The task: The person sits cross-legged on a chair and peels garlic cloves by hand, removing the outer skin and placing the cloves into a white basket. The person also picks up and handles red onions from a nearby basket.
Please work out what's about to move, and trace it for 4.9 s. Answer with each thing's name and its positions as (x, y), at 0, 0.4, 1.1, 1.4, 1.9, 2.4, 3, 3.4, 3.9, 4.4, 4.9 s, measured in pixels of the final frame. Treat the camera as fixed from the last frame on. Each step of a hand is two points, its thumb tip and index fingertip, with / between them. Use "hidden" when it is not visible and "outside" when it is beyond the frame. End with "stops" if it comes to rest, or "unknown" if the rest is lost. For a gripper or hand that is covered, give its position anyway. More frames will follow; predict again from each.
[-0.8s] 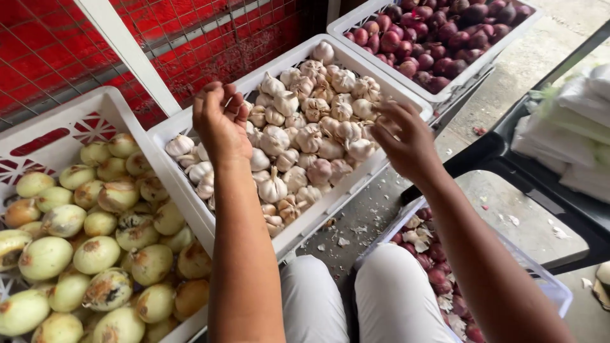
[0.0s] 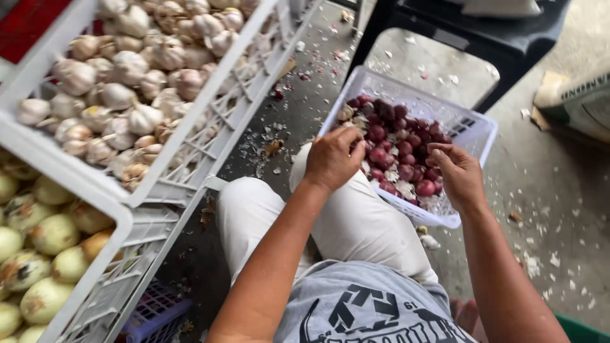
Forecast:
garlic bulb with tan streaks: hidden hidden hidden hidden hidden hidden hidden hidden (427, 182) (413, 173) (399, 159)
left hand: (364, 143)/(358, 141) (353, 139)/(348, 139) (359, 149)/(355, 150) (360, 151)/(356, 152) (361, 153)/(356, 155) (366, 149)/(362, 149) (426, 163)/(421, 162) (424, 157)/(417, 158) (423, 161)/(414, 163) (422, 156)/(417, 168) (415, 159)/(402, 160)
right hand: (436, 152)/(430, 147) (442, 179)/(437, 175) (400, 147)/(407, 136) (433, 172)/(443, 180) (420, 152)/(433, 152) (439, 155)/(454, 156) (443, 158)/(464, 173) (439, 157)/(444, 149) (421, 187)/(427, 177) (408, 168)/(414, 165) (420, 155)/(437, 156)

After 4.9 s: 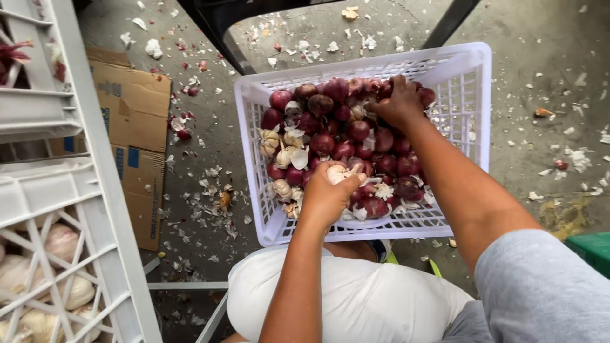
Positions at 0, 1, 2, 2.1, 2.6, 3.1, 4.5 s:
garlic bulb with tan streaks: (339, 174) (344, 166) (364, 223) (366, 230) (359, 268) (328, 313) hidden
white garlic bulb: hidden hidden (394, 174) (388, 186) (372, 243) (359, 275) outside
left hand: (359, 168)/(344, 165) (345, 148)/(343, 154) (375, 190)/(364, 190) (386, 202)/(376, 194) (368, 245)/(365, 228) (278, 294)/(325, 282) outside
right hand: (370, 100)/(393, 81) (398, 142)/(396, 132) (396, 181)/(383, 155) (388, 193)/(379, 169) (387, 231)/(370, 226) (379, 263)/(340, 253) outside

